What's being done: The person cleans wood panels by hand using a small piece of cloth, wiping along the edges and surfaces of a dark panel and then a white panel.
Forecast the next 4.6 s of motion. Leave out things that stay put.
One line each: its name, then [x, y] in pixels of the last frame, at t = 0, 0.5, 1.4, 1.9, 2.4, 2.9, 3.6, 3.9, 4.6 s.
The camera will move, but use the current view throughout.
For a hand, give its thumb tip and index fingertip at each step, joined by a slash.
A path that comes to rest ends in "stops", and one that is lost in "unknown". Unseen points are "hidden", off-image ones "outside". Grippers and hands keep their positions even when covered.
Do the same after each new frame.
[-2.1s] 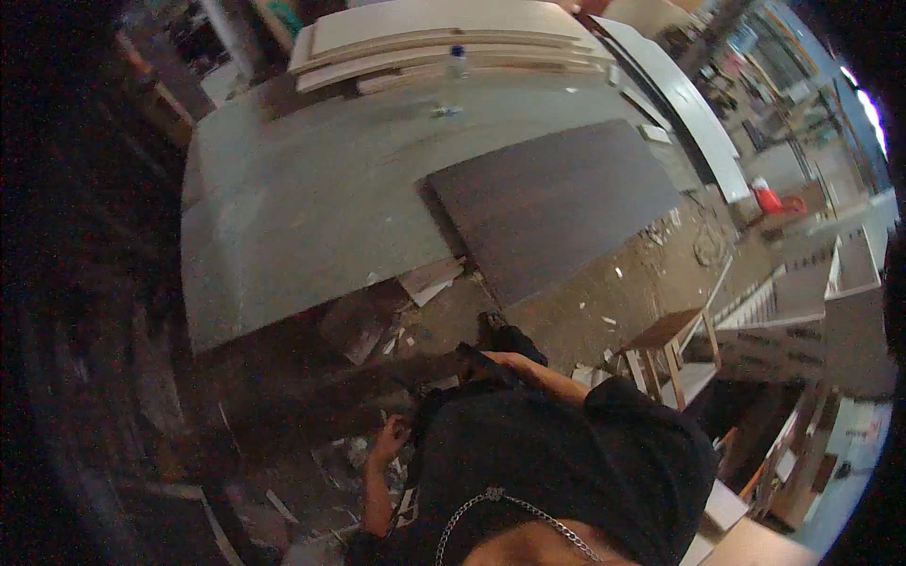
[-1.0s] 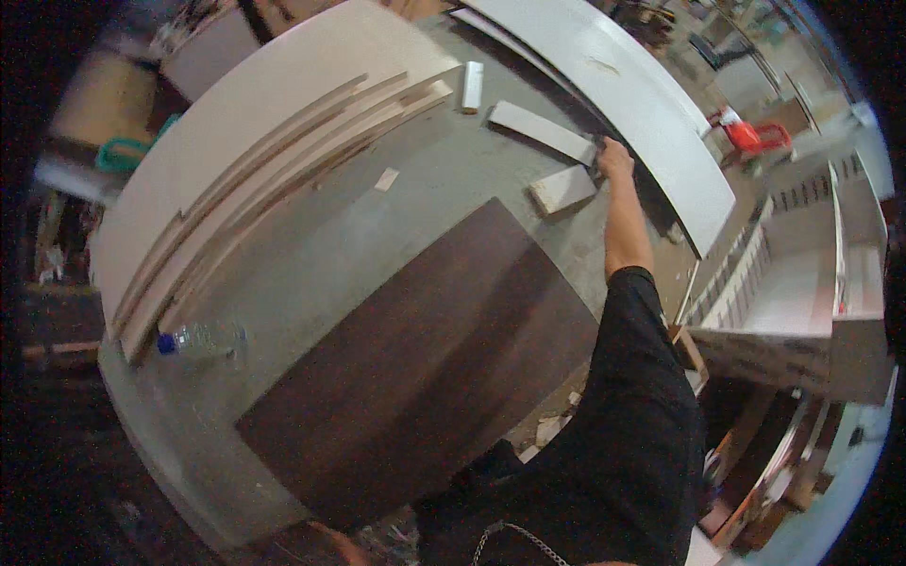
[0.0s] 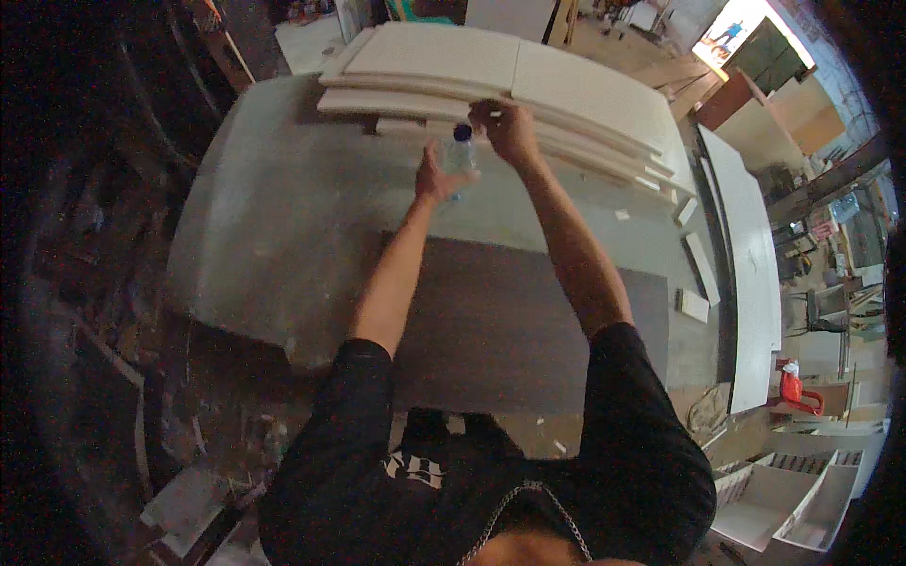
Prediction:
dark wood panel with white underside: [517, 325] [517, 325] [517, 325] [517, 325] [541, 351] [530, 347] [509, 341] [516, 345] [518, 351]
small white cloth: [481, 119] [549, 146] [652, 357] [653, 388] [651, 332] [652, 308] [658, 276] [643, 273] [638, 279]
clear plastic bottle with blue cap: [457, 158] [525, 172] [658, 220] [656, 210] [662, 228] stops
left hand: [480, 177]/[437, 144] [531, 201]/[514, 160] [641, 225]/[627, 193] [649, 223]/[624, 181] [628, 292]/[610, 260] [625, 288]/[611, 262] stops
right hand: [484, 114]/[480, 111] [556, 157]/[555, 141] [638, 381]/[642, 365] [647, 396]/[657, 389] [652, 336]/[651, 341] [654, 306]/[652, 313] [662, 271]/[659, 274] [643, 276]/[644, 271] [638, 276]/[641, 279]

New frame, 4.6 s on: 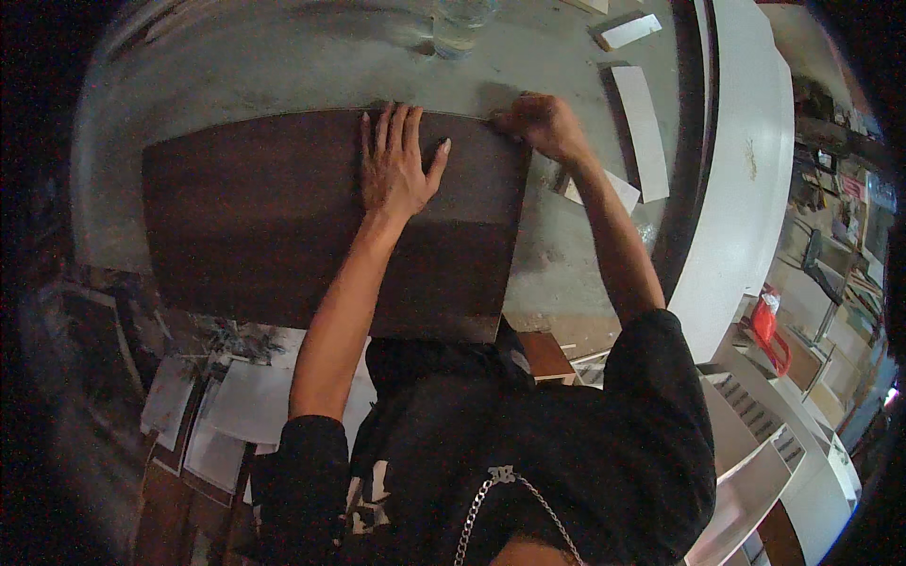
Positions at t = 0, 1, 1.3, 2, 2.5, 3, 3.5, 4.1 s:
small white cloth: [500, 122] [500, 128] [493, 124] [568, 140] [494, 126] [534, 126] [504, 129] [446, 117]
right hand: [497, 117]/[509, 121] [507, 131]/[515, 130] [501, 129]/[514, 128] [567, 138]/[568, 134] [498, 126]/[505, 124] [541, 129]/[541, 126] [488, 124]/[500, 126] [454, 116]/[465, 119]

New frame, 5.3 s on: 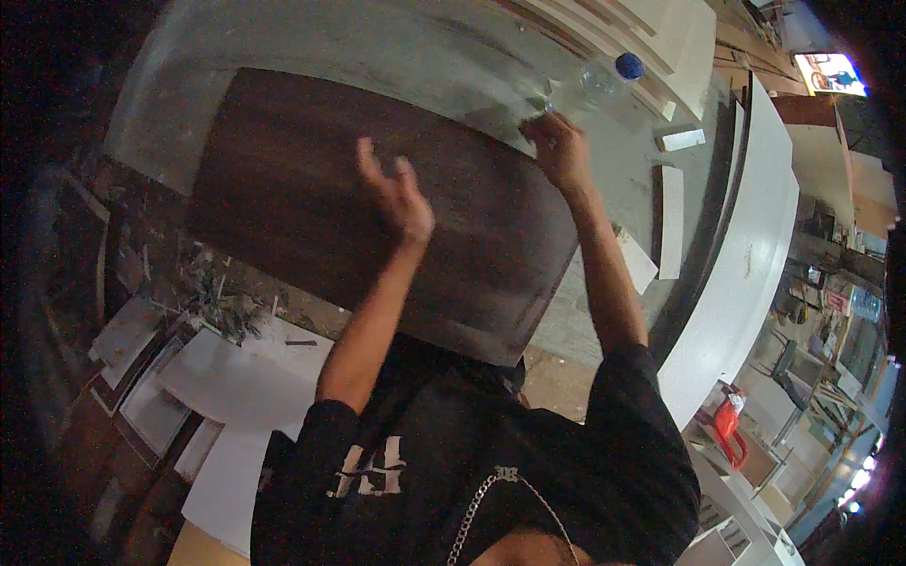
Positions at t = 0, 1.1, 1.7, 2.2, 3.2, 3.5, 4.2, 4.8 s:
dark wood panel with white underside: [385, 215] [349, 189] [367, 203] [372, 207] [326, 176] [318, 167] [321, 167] [317, 179]
small white cloth: [528, 129] [420, 109] [534, 167] [475, 132] [365, 82] [282, 59] hidden hidden
left hand: [407, 158]/[366, 140] [257, 165]/[223, 150] [246, 155]/[207, 157] [243, 152]/[208, 158] [256, 167]/[234, 148] [256, 156]/[239, 140] [246, 154]/[223, 133] [184, 147]/[188, 137]
right hand: [529, 131]/[527, 125] [426, 112]/[433, 108] [527, 159]/[534, 159] [466, 128]/[479, 130] [360, 83]/[375, 80] [282, 57]/[293, 53] [276, 105]/[274, 96] [271, 144]/[272, 132]

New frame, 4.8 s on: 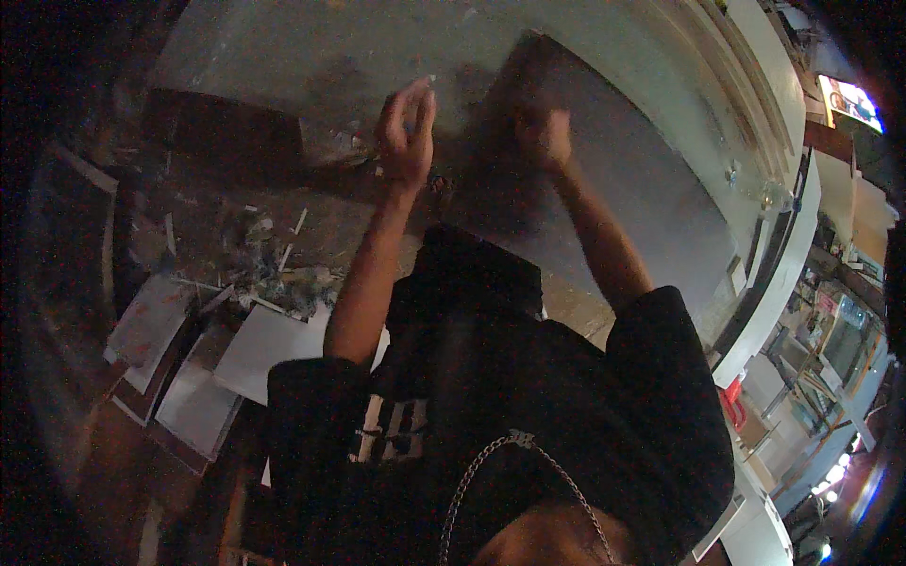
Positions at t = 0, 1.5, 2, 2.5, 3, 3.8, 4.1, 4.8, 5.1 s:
dark wood panel with white underside: [595, 191] [550, 182] [532, 168] [529, 159] [526, 155] [524, 154] [523, 161] [525, 174] [534, 176]
small white cloth: hidden [466, 220] [400, 209] [470, 232] [437, 228] [430, 218] [435, 202] [453, 190] [445, 190]
left hand: [441, 97]/[430, 81] [579, 76]/[574, 39] [578, 72]/[576, 35] [576, 69]/[573, 33] [572, 62]/[571, 26] [571, 65]/[568, 28] [573, 66]/[571, 32] [574, 73]/[572, 35] [578, 72]/[577, 39]
right hand: [520, 127]/[518, 112] [463, 232]/[475, 229] [398, 216]/[405, 219] [461, 228]/[455, 233] [444, 233]/[436, 238] [414, 224]/[426, 225] [424, 209]/[437, 206] [440, 209]/[449, 201] [432, 212]/[443, 203]

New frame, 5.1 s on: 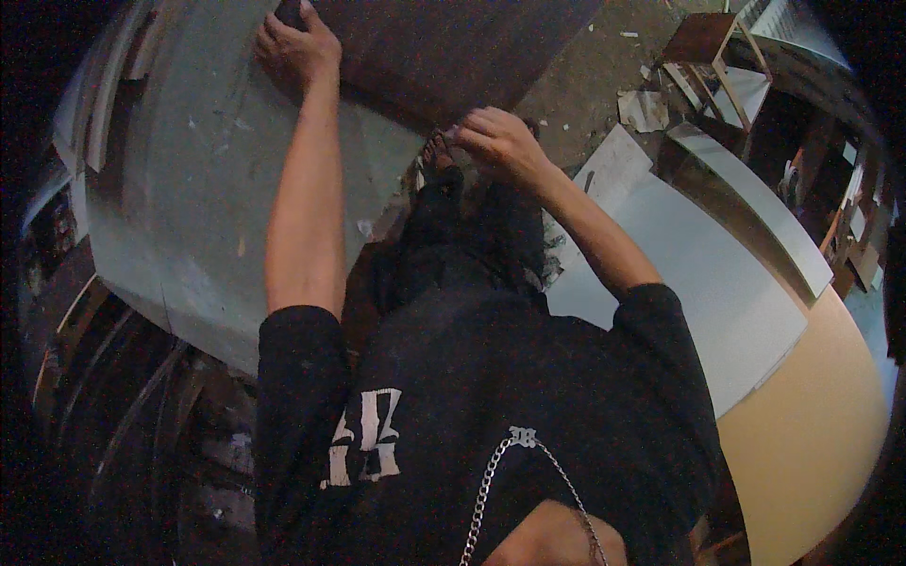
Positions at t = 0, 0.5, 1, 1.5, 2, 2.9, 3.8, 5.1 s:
dark wood panel with white underside: [446, 35] [454, 37] [456, 34] [467, 36] [463, 41] [475, 9] outside outside
small white cloth: [452, 134] [480, 142] [471, 128] [495, 142] [477, 143] [483, 122] [348, 61] outside
left hand: [310, 2]/[269, 12] outside/[264, 12] outside/[267, 4] outside/[268, 4] outside/[266, 6] outside/[274, 6] [299, 17]/[276, 20] outside
right hand: [475, 149]/[466, 139] [499, 158]/[485, 147] [491, 147]/[473, 134] [510, 158]/[497, 145] [493, 155]/[479, 143] [489, 131]/[483, 126] [357, 76]/[349, 66] outside

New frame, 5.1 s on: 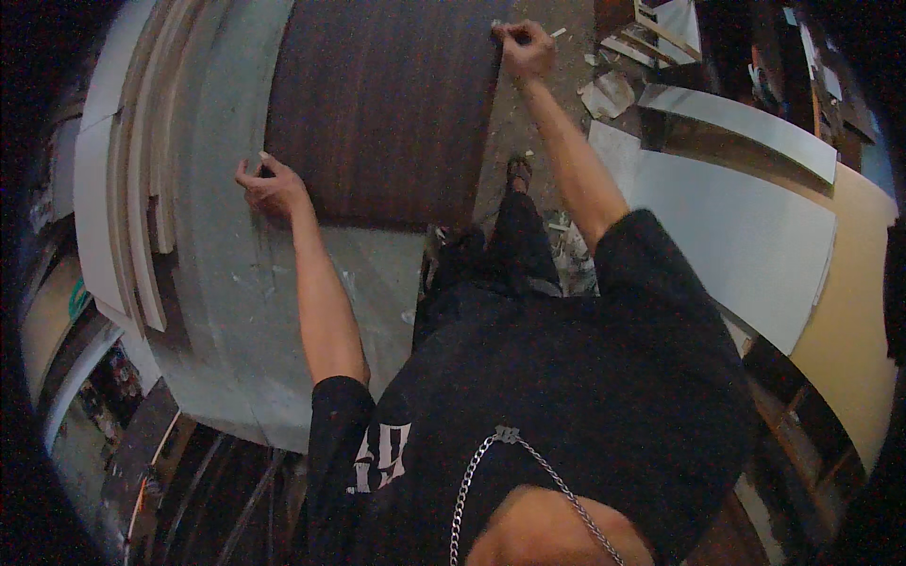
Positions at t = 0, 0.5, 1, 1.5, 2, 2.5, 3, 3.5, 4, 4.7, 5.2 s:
dark wood panel with white underside: [385, 92] [391, 57] [373, 59] [391, 29] [387, 26] [408, 9] [409, 9] [394, 16] [395, 14] [386, 12] [387, 21]
small white cloth: [498, 30] [469, 166] outside [478, 54] outside outside outside outside hidden hidden hidden
left hand: [259, 157]/[240, 167] [263, 159]/[252, 166] [252, 182]/[249, 192] [293, 14]/[269, 37] [289, 21]/[262, 41] [297, 29]/[274, 46] [297, 34]/[273, 53] [294, 44]/[264, 72] [321, 230]/[340, 253] [356, 337]/[362, 349] [444, 261]/[436, 296]
right hand: [489, 31]/[498, 36] [474, 163]/[476, 164] outside [484, 54]/[489, 57] outside outside outside outside outside outside outside

